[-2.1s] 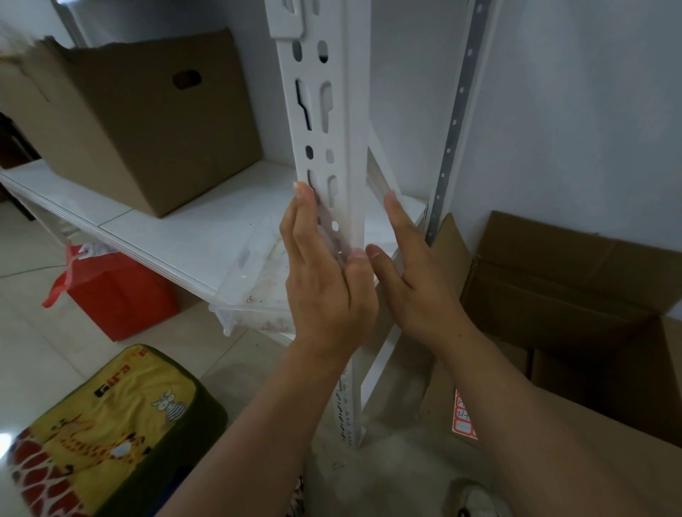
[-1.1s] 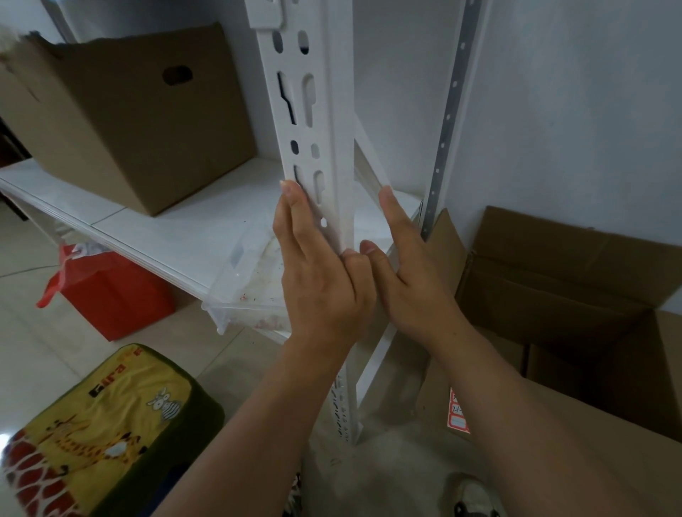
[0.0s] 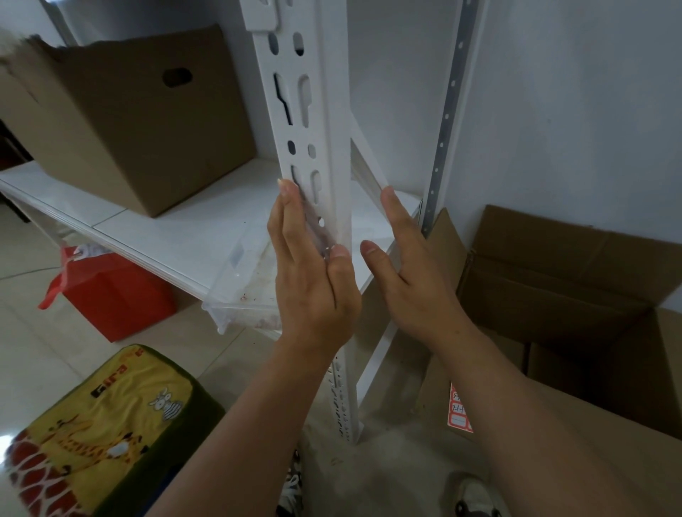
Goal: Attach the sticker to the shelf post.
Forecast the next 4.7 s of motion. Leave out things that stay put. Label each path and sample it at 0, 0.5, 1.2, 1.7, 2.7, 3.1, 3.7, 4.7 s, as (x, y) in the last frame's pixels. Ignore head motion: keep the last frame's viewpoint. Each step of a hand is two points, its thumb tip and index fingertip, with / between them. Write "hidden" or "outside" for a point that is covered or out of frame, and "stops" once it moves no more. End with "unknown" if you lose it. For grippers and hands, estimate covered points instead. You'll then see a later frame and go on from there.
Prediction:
left hand: (334, 235)/(284, 179) (339, 227)/(283, 180) (339, 230)/(288, 181) (342, 234)/(286, 183) (339, 226)/(292, 183) (339, 232)/(290, 181) (393, 259)/(387, 251) (372, 252)/(363, 268)
right hand: (361, 240)/(383, 185) (358, 241)/(379, 188) (364, 243)/(383, 191) (362, 241)/(382, 190) (357, 246)/(377, 192) (359, 247)/(379, 193) (410, 242)/(381, 251) (405, 254)/(378, 263)

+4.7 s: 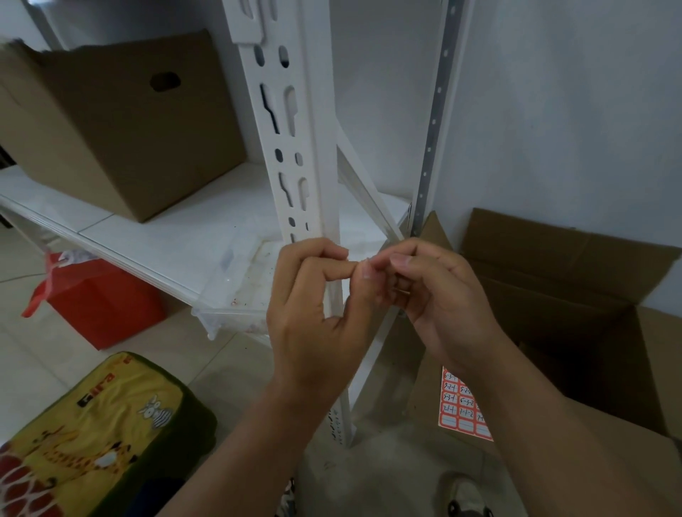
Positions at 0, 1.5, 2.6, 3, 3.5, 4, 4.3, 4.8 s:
left hand: (359, 257)/(350, 273) (336, 229)/(265, 177) (347, 231)/(259, 179) (350, 246)/(280, 178) (320, 259)/(267, 185) (322, 268)/(268, 189) stops
right hand: (392, 259)/(365, 268) (362, 257)/(345, 273) (365, 256)/(346, 272) (368, 258)/(349, 271) (336, 241)/(331, 268) (333, 247)/(328, 266) stops

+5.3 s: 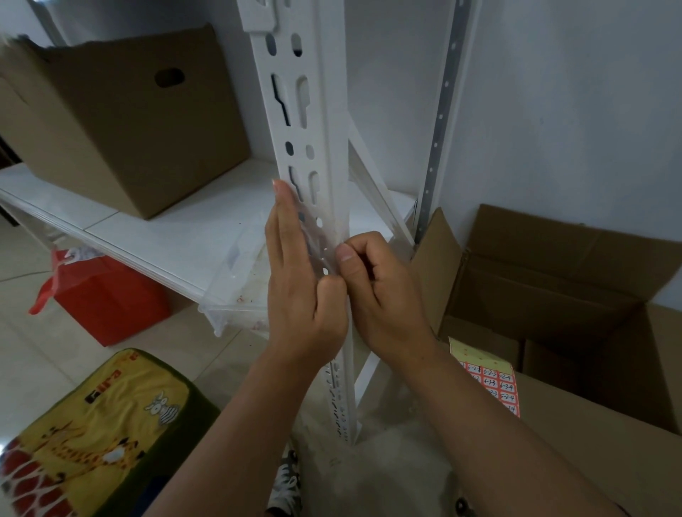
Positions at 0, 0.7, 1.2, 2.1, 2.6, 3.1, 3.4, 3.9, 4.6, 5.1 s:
left hand: (330, 268)/(280, 183) (335, 265)/(278, 185) (339, 268)/(282, 184) (335, 271)/(280, 187) (338, 271)/(279, 183) (341, 273)/(280, 184) (336, 265)/(281, 206) (390, 265)/(383, 248) (387, 259)/(388, 253) (242, 219)/(265, 267)
right hand: (342, 247)/(337, 261) (348, 243)/(338, 263) (348, 245)/(338, 267) (344, 244)/(336, 271) (346, 246)/(338, 268) (348, 251)/(341, 270) (356, 250)/(351, 275) (374, 255)/(351, 280) (386, 254)/(402, 272) (417, 244)/(397, 276)

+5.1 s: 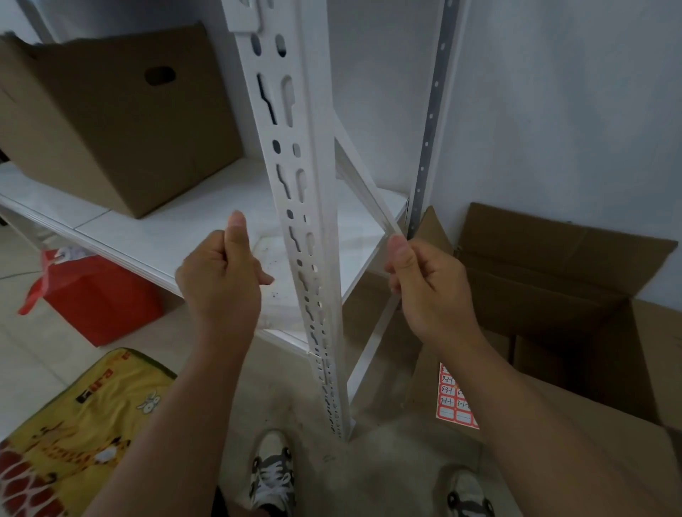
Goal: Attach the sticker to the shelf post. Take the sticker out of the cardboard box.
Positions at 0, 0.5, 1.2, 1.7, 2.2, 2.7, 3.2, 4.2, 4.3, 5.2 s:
yellow sheet of red-bordered labels: (455, 402) (455, 402) (455, 402) (455, 402) (568, 376) (586, 371) outside (640, 332) (648, 333) (653, 339)
left hand: (231, 217)/(255, 264) (267, 256)/(261, 291) (370, 389)/(364, 398) (461, 363)/(457, 358) (473, 369)/(458, 370) (474, 348)/(467, 349) (488, 286)/(493, 295) (466, 270)/(469, 277) (466, 270)/(475, 280) (472, 268)/(485, 277)
right hand: (403, 240)/(386, 272) (376, 249)/(361, 285) (408, 298)/(398, 298) (494, 332)/(499, 322) (501, 323)/(511, 316) (507, 317)/(529, 337) (491, 285)/(477, 270) (475, 283)/(461, 275) (476, 283)/(462, 277) (480, 282)/(473, 271)

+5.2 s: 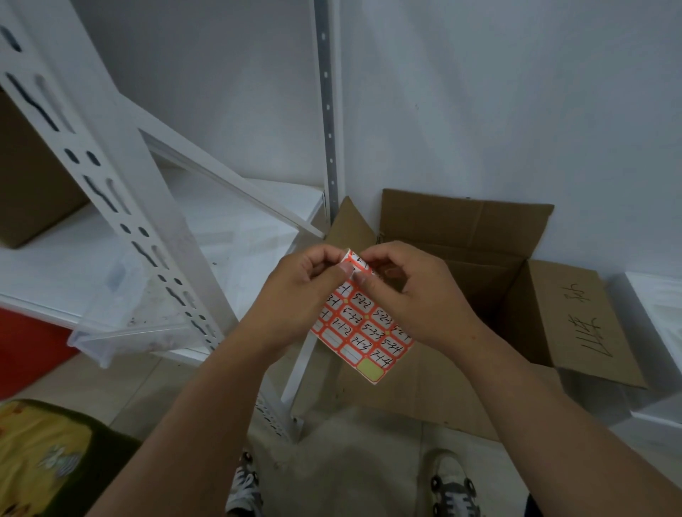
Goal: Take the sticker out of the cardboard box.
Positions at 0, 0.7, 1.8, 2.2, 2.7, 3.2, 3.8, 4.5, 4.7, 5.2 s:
yellow sheet of red-bordered labels: (361, 322) (373, 327) (366, 318) (372, 324) (371, 316) (372, 316) (374, 312) (389, 302) (388, 304) (370, 320)
left hand: (345, 257)/(360, 264) (352, 269)/(364, 278) (353, 257)/(366, 260) (359, 258)/(367, 260) (361, 262)/(368, 265) (361, 264)/(370, 268) (358, 263)/(366, 262) (350, 261)/(361, 271) (352, 260)/(362, 269) (356, 266)/(369, 269)
right hand: (355, 270)/(352, 260) (379, 257)/(373, 266) (364, 265)/(357, 264) (372, 259)/(364, 263) (365, 258)/(362, 258) (366, 258)/(362, 260) (380, 253)/(370, 233) (378, 248)/(382, 240) (371, 259)/(368, 248) (367, 267)/(359, 264)

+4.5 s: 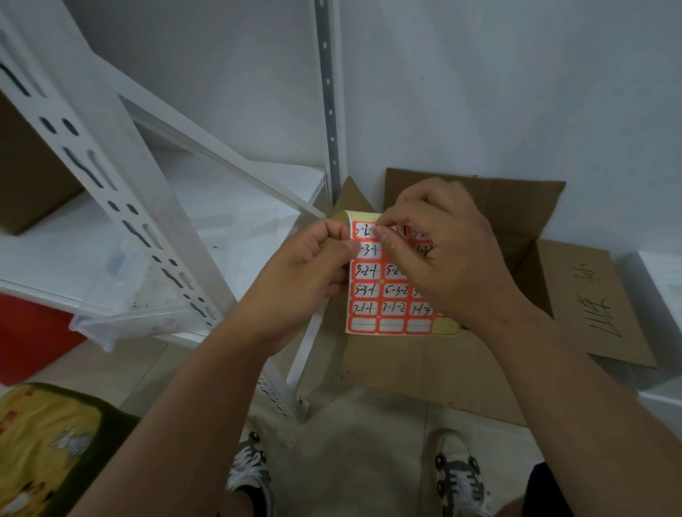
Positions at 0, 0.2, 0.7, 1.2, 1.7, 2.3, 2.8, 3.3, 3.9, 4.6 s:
yellow sheet of red-bordered labels: (392, 281) (391, 283) (373, 300) (358, 312) (365, 298) (380, 281) (381, 281) (374, 273) (371, 290) (399, 297)
small white-backed sticker: (364, 230) (362, 229) (365, 242) (376, 248) (378, 239) (385, 220) (389, 218) (378, 229) (379, 233) (407, 219)
left hand: (351, 239)/(363, 249) (353, 237)/(364, 247) (357, 244)/(371, 247) (365, 250)/(378, 246) (361, 249)/(369, 255) (349, 228)/(362, 235) (334, 227)/(353, 234) (377, 231)/(358, 216) (380, 242)/(372, 230) (390, 264)/(376, 255)
right hand: (380, 224)/(384, 217) (373, 236)/(370, 226) (368, 244)/(361, 242) (375, 247)/(364, 257) (381, 232)/(371, 241) (383, 215)/(383, 220) (395, 204)/(391, 200) (380, 217)/(382, 205) (382, 224)/(380, 208) (414, 213)/(409, 210)

